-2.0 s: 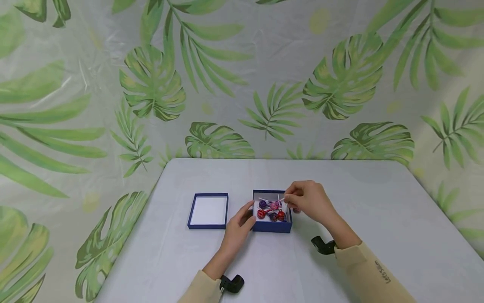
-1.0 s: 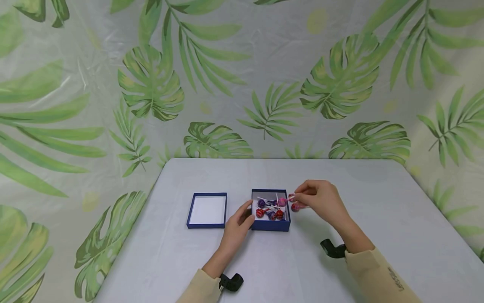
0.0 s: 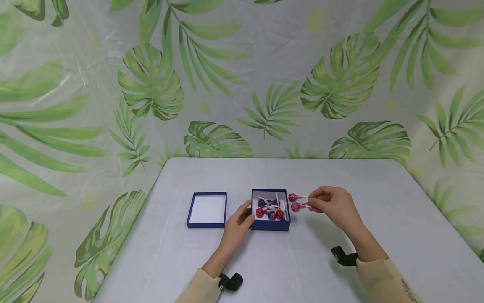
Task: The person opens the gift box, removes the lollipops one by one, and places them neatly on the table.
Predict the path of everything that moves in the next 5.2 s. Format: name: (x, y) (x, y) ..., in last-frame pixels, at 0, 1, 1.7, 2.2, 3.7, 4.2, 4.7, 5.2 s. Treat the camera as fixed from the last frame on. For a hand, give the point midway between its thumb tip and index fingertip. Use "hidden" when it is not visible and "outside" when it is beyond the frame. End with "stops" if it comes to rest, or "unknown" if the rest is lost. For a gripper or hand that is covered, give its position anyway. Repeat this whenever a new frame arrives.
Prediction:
pink lollipop: (296, 206) (296, 215) stops
right hand: (310, 199) (311, 206) (310, 216) (310, 217) (312, 215) (309, 204) (297, 200) (288, 196)

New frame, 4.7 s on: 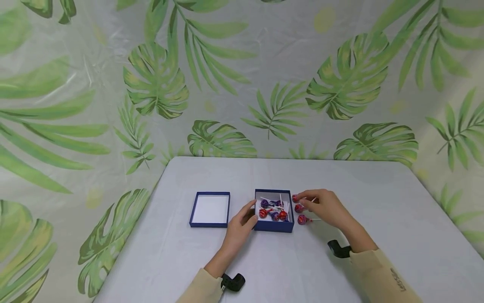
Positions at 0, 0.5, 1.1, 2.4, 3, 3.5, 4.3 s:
right hand: (301, 201) (292, 197) (292, 203) (289, 211) (287, 212) (288, 204) (291, 202)

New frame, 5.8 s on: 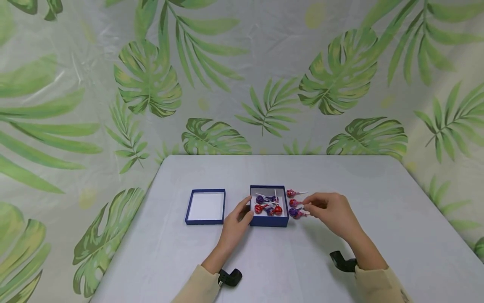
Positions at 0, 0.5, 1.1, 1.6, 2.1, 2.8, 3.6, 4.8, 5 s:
purple lollipop: (293, 212) (295, 219) (296, 225) stops
right hand: (306, 206) (308, 212) (310, 218) (312, 222) (314, 225) (314, 225) (316, 226) (305, 201) (300, 198)

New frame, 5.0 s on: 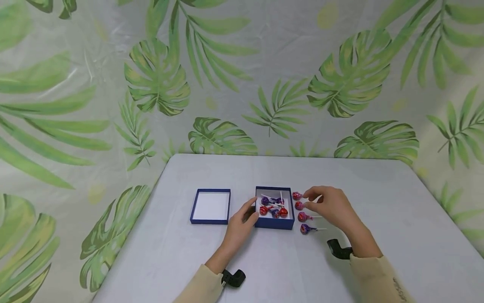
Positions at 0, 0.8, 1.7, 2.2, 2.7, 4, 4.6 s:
purple lollipop: (265, 200) (265, 200) (265, 200) (265, 201) (266, 203) (283, 198) (292, 200)
right hand: (306, 201) (286, 202) (287, 207) (287, 205) (285, 202) (299, 187) (309, 188)

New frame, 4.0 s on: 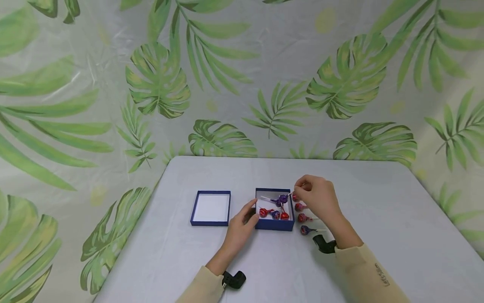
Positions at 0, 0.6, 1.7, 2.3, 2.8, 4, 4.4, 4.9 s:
purple lollipop: (283, 199) (292, 200) (305, 218) (305, 229) (308, 236) (309, 242) stops
right hand: (298, 188) (309, 188) (323, 204) (324, 215) (324, 224) (318, 241) stops

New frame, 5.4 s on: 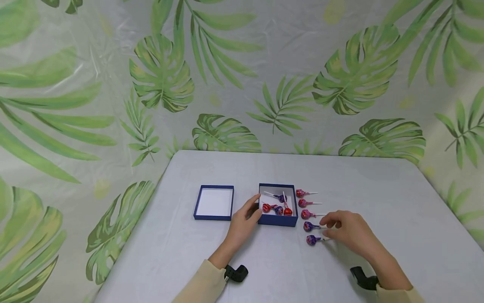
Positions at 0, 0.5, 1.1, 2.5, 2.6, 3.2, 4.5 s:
red lollipop: (266, 208) (266, 208) (266, 208) (266, 208) (266, 208) (266, 206) (281, 191)
right hand: (323, 228) (319, 217) (302, 203) (270, 204) (270, 204) (271, 203) (286, 188)

